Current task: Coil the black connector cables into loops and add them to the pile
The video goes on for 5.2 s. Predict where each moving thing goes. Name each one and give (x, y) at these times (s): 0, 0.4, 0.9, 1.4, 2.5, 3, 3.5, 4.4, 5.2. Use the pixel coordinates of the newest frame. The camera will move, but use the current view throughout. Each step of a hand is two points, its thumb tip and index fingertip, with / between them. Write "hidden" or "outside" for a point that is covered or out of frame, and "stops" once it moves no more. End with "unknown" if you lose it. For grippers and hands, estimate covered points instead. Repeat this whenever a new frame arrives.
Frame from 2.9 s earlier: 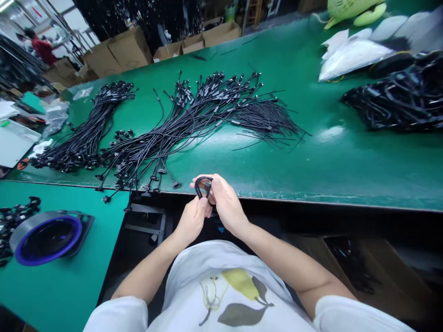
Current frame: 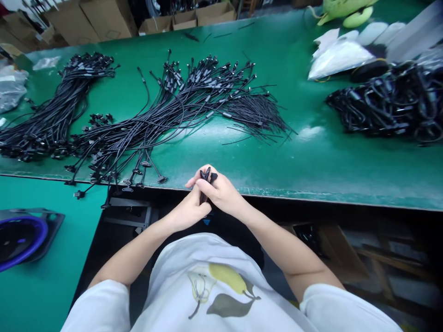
black connector cable: (205, 184) (205, 188) (212, 196) (220, 188) (209, 183) (215, 191) (215, 196) (238, 184) (221, 157)
left hand: (212, 205)/(219, 184) (212, 214)/(221, 193) (227, 218)/(228, 196) (224, 207)/(221, 206) (213, 194)/(207, 207) (216, 198)/(210, 203) (221, 199)/(214, 206) (227, 186)/(221, 201) (221, 162)/(223, 170)
right hand: (195, 180)/(196, 181) (192, 186)/(199, 187) (213, 168)/(204, 186) (219, 167)/(212, 172) (228, 193)/(218, 173) (226, 182)/(218, 177) (227, 195)/(216, 187) (262, 169)/(253, 167) (291, 123)/(288, 123)

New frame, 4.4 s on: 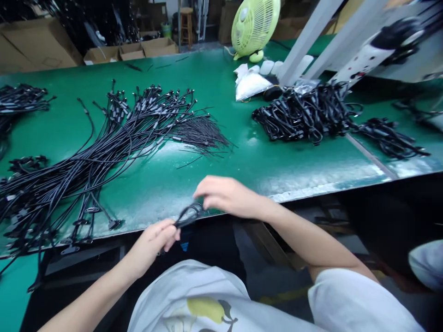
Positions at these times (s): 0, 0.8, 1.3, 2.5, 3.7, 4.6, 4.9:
black connector cable: (187, 217) (165, 192) (164, 205) hidden (150, 206) (163, 203) (173, 206)
black twist tie: hidden (217, 146) (162, 206) hidden (152, 208) (163, 208) (169, 208)
left hand: (175, 223)/(175, 238) (164, 199)/(171, 205) (161, 209)/(170, 202) (171, 231)/(169, 243) (132, 212)/(163, 223) (161, 215)/(169, 203) (171, 217)/(174, 208)
right hand: (204, 196)/(200, 193) (224, 145)/(222, 144) (172, 209)/(170, 213) (172, 241)/(172, 234) (157, 210)/(162, 220) (165, 210)/(178, 221) (165, 208)/(164, 191)

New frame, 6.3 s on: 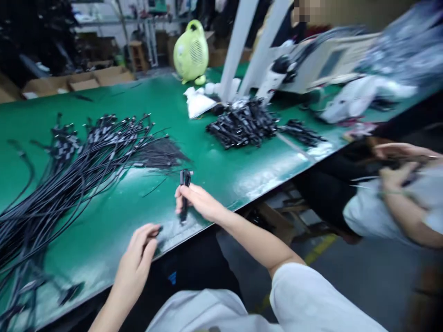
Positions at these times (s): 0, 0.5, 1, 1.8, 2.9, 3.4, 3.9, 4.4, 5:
black connector cable: (185, 194) (254, 109) hidden hidden hidden hidden hidden hidden hidden
black connector cable: hidden hidden hidden outside (129, 161) (117, 185) (118, 232) (116, 265) (124, 264)
left hand: (156, 239)/(160, 232) (156, 243)/(160, 240) (72, 257)/(60, 242) outside outside outside/(2, 262) outside/(31, 284) (70, 315)/(98, 309) (124, 282)/(138, 277)
right hand: (182, 187)/(180, 196) (252, 103)/(259, 107) (163, 182)/(159, 183) outside unknown

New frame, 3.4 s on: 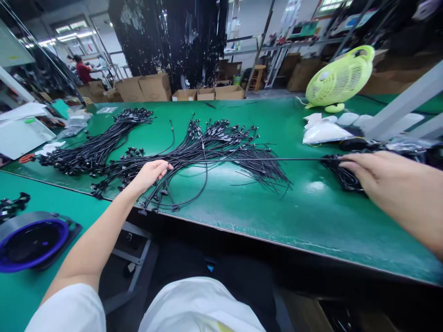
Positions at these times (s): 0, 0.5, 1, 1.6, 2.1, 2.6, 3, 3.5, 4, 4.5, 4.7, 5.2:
black connector cable: (246, 160) (233, 188) (228, 204) (230, 207) (227, 214) (226, 230) (217, 230) (224, 239) (233, 235) (241, 223) (237, 219) (235, 215)
left hand: (170, 164)/(172, 170) (180, 178)/(184, 185) (206, 207)/(212, 217) (230, 216)/(232, 222) (218, 209)/(222, 225) (237, 243)/(233, 255) (230, 240)/(223, 240) (226, 233)/(225, 250) (234, 243)/(221, 240) (238, 224)/(233, 227) (238, 221)/(231, 225) (236, 219)/(233, 219)
right hand: (345, 166)/(344, 160) (322, 207)/(305, 208) (275, 193)/(276, 195) (240, 228)/(242, 233) (238, 195)/(236, 207) (240, 208)/(232, 217) (217, 247)/(219, 225) (232, 238)/(235, 237) (235, 240)/(241, 244) (242, 228)/(243, 226) (245, 221)/(243, 221) (240, 219)/(238, 215)

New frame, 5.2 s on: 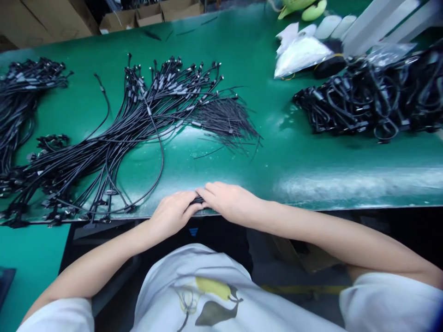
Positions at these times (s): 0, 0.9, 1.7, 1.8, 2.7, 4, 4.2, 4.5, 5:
black connector cable: (198, 200) (198, 210) (178, 177) (183, 176) (198, 191) (181, 178) (164, 179) (174, 175) (181, 195)
black twist tie: hidden hidden hidden (243, 119) (191, 200) (168, 178) (164, 175) (175, 182) (183, 197)
left hand: (199, 205)/(197, 204) (196, 212)/(193, 220) (181, 180)/(182, 192) (182, 180)/(182, 194) (189, 202)/(200, 198) (191, 193)/(190, 162) (159, 167)/(179, 158) (157, 195)/(185, 206) (179, 208)/(180, 197)
right hand: (204, 204)/(203, 197) (201, 212)/(207, 211) (242, 118)/(241, 120) (247, 119)/(247, 120) (202, 210)/(200, 208) (186, 168)/(187, 177) (169, 176)/(177, 180) (184, 183)/(188, 189) (189, 193)/(192, 200)

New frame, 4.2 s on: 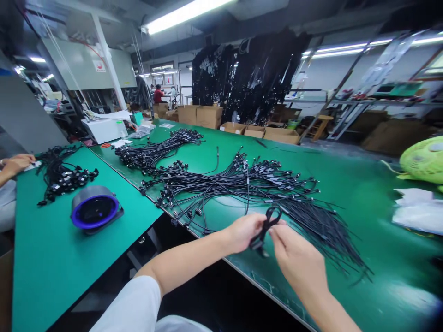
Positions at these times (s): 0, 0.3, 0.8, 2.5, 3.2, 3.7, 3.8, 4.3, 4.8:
black connector cable: (265, 230) (280, 233) (275, 252) hidden hidden hidden hidden hidden hidden
black connector cable: (247, 205) (247, 205) (247, 205) (247, 205) (245, 219) (266, 186) (260, 174) (246, 228) (223, 209)
black twist tie: (267, 227) (279, 238) (276, 255) hidden hidden hidden hidden hidden hidden
left hand: (269, 219)/(285, 224) (269, 235)/(276, 263) (276, 260)/(275, 253) (270, 269)/(265, 265) (223, 233)/(225, 227) (197, 205)/(199, 207) (194, 199)/(194, 205) (239, 240)/(246, 243) (194, 196)/(205, 194)
right hand: (276, 230)/(275, 238) (287, 244)/(283, 253) (283, 256)/(278, 266) unknown

